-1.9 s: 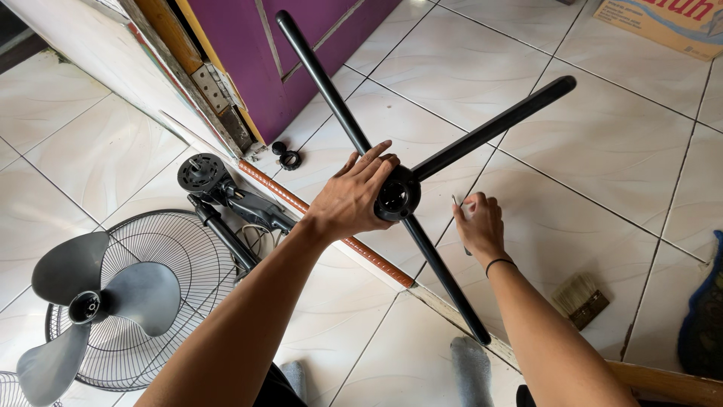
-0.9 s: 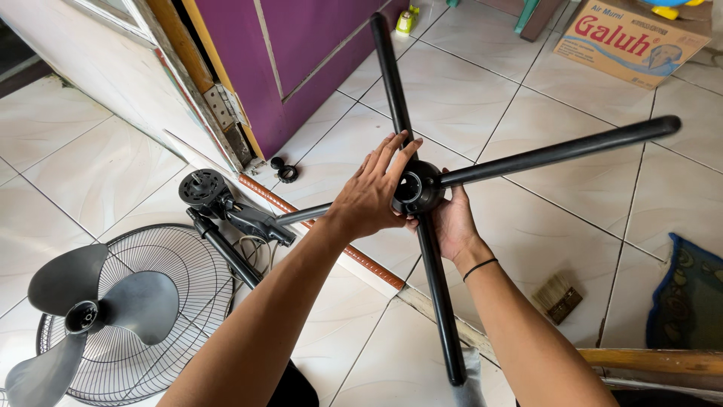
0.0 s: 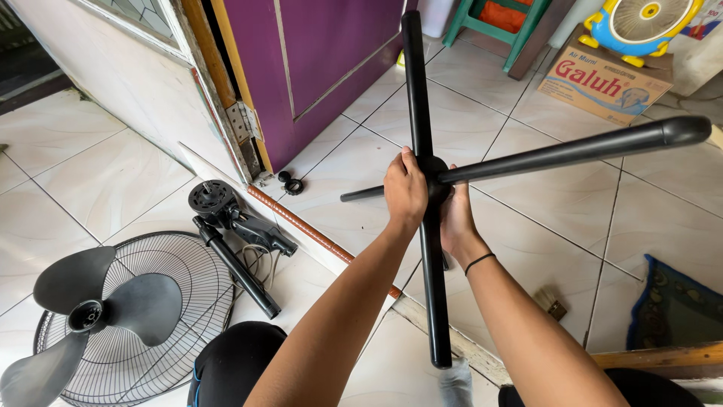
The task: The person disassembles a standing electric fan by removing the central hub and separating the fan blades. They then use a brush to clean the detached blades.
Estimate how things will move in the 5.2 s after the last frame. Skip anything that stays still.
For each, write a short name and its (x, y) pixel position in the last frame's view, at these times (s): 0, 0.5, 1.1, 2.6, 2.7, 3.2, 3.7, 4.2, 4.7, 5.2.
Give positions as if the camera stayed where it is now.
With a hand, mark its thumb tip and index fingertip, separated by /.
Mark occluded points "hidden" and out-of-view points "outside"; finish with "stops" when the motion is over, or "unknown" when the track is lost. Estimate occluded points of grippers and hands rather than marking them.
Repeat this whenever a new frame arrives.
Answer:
black cross-shaped fan base: (430, 181) (428, 173) (398, 192) (384, 229) (384, 228) (386, 229) (388, 224) (383, 223) (382, 235) (379, 234)
left hand: (404, 146)/(417, 168) (397, 150)/(415, 165) (376, 180)/(387, 180) (365, 197)/(387, 197) (364, 196)/(387, 196) (365, 196)/(388, 196) (370, 199)/(388, 197) (364, 200)/(378, 194) (365, 204)/(384, 204) (367, 205)/(387, 209)
right hand: (456, 169)/(423, 182) (450, 154)/(422, 174) (410, 189)/(409, 161) (412, 216)/(400, 213) (417, 217)/(405, 210) (416, 222)/(412, 217) (419, 236)/(405, 220) (416, 233)/(400, 216) (397, 231)/(386, 215) (398, 233)/(394, 228)

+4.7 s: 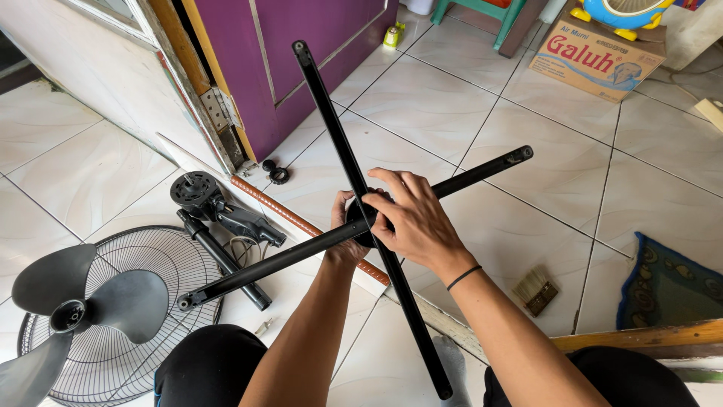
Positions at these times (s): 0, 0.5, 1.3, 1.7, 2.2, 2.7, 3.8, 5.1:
black cross-shaped fan base: (368, 222) (366, 221) (364, 219) (365, 219) (372, 210) (371, 199) (373, 180) (394, 173)
left hand: (351, 191)/(371, 190) (354, 192)/(374, 196) (346, 188)/(366, 195) (347, 189)/(366, 196) (344, 185)/(375, 184) (344, 185)/(374, 173) (351, 171)/(372, 163) (380, 163)/(399, 163)
right hand: (383, 217)/(371, 202) (384, 219)/(380, 214) (377, 233)/(365, 228) (379, 238)/(364, 231) (389, 192)/(389, 174) (378, 246)/(397, 181) (386, 221)/(398, 164) (395, 201)/(412, 155)

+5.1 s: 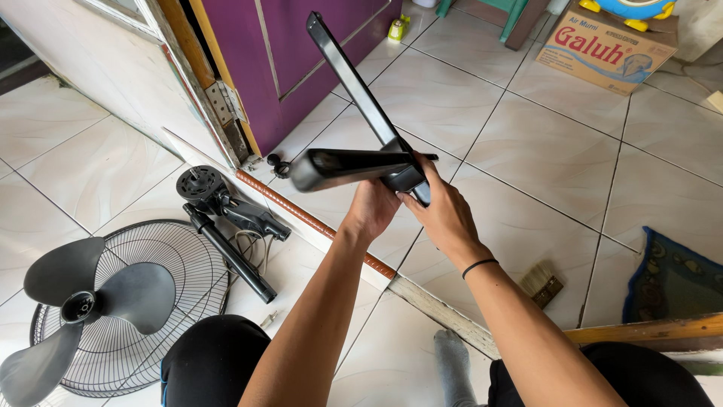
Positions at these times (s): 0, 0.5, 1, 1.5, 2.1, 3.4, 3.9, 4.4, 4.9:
black cross-shaped fan base: (399, 166) (425, 154) (449, 148) (431, 162) (401, 177) (376, 165) (381, 178) (388, 206) (389, 156)
black-handled screwdriver: hidden (434, 227) (431, 224) (435, 237) hidden (455, 188) (439, 139) (414, 185) (436, 125)
left hand: (385, 156)/(404, 156) (393, 154)/(411, 138) (419, 160)/(422, 126) (428, 150)/(414, 146) (406, 167)/(391, 162) (382, 157)/(363, 153) (386, 169)/(363, 170) (394, 207)/(375, 200) (396, 159)/(373, 141)
right hand: (400, 194)/(417, 148) (410, 184)/(428, 171) (430, 170)/(437, 168) (456, 165)/(431, 200) (440, 168)/(396, 194) (452, 186)/(446, 194) (440, 146)/(433, 135) (419, 192)/(412, 186) (430, 131)/(439, 127)

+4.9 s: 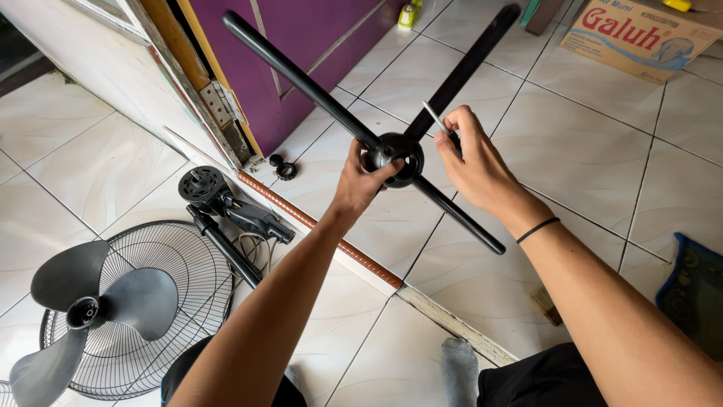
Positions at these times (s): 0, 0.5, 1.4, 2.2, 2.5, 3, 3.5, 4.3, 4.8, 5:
black cross-shaped fan base: (394, 159) (379, 148) (383, 151) (378, 147) stops
black-handled screwdriver: (445, 129) (441, 156) (416, 145) (412, 135) (414, 140) (416, 134) (420, 137) (411, 133) (422, 136) (413, 134)
left hand: (401, 164)/(378, 143) (378, 156)/(360, 129) (387, 161)/(364, 127) (380, 158)/(357, 126) (381, 163)/(358, 126) (378, 157)/(358, 128) (378, 157)/(355, 123) stops
right hand: (438, 136)/(448, 132) (434, 159)/(438, 158) (415, 152)/(428, 148) (407, 138)/(421, 135) (407, 142)/(423, 141) (414, 141)/(432, 137) (400, 139)/(427, 127) (403, 138)/(417, 132) (406, 140)/(426, 130) (405, 138)/(416, 127)

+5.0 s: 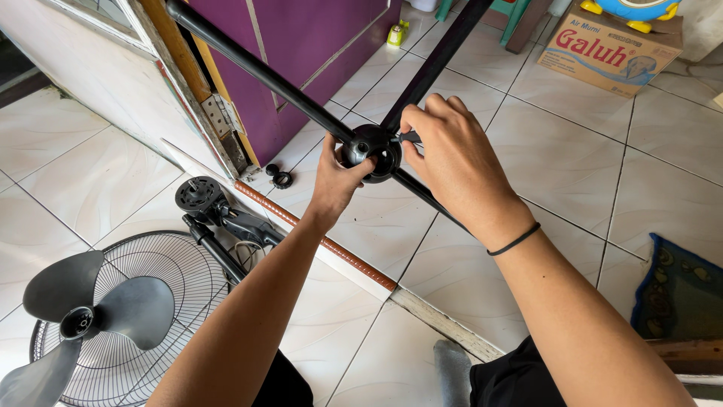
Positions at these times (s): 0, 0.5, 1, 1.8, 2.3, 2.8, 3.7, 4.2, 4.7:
black-handled screwdriver: (408, 137) (416, 151) (426, 164) (398, 159) (399, 163) (393, 157) (405, 153) (415, 149) (412, 155)
left hand: (375, 160)/(351, 130) (372, 160)/(347, 130) (363, 152)/(343, 131) (369, 151)/(347, 130) (380, 154)/(352, 128) (370, 150)/(343, 130) (365, 149)/(343, 132) (370, 152)/(347, 132) (363, 146)/(361, 140)
right hand: (400, 141)/(411, 131) (412, 153)/(415, 149) (423, 168)/(420, 162) (404, 162)/(417, 170) (403, 161)/(419, 175) (404, 163)/(416, 169) (396, 151)/(413, 141) (411, 148)/(422, 147) (403, 154)/(419, 146)

